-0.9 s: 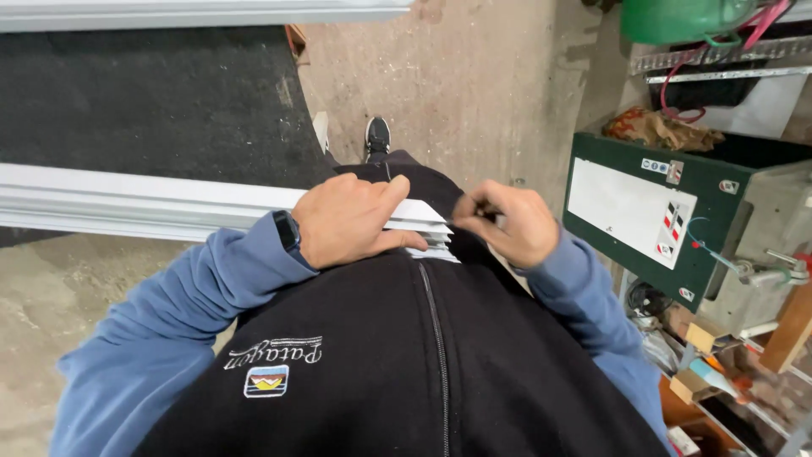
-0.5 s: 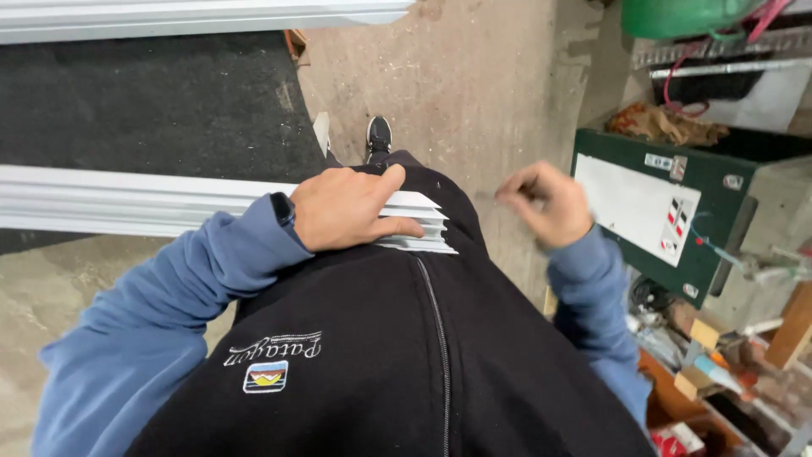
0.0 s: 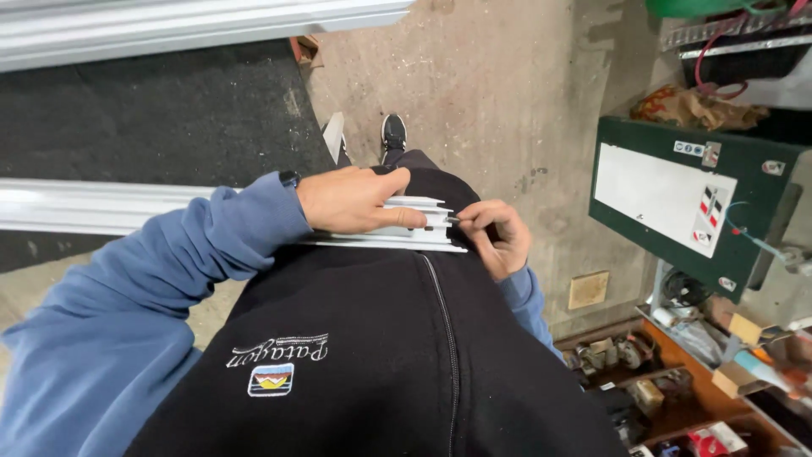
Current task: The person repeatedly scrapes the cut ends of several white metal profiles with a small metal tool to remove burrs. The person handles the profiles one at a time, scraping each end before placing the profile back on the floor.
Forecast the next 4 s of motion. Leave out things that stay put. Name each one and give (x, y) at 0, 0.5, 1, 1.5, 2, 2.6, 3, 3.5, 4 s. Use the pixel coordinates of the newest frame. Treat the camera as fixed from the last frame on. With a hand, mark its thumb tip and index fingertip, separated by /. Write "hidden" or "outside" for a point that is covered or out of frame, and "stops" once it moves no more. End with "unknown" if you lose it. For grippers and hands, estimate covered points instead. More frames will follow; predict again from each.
long white metal profile: (140, 207) (131, 206) (129, 196) (116, 192) (126, 197) (125, 207) (130, 204) (124, 203) (159, 202)
small metal deburring tool: (457, 220) (451, 215) (445, 206) (486, 214) (449, 221) (458, 234) (450, 228) (455, 230) (446, 244)
right hand: (468, 222)/(478, 223) (455, 218)/(485, 236) (454, 209)/(476, 219) (493, 209)/(501, 234) (458, 221)/(488, 243) (466, 231)/(493, 259) (455, 227)/(493, 255) (461, 234)/(494, 257) (456, 246)/(490, 264)

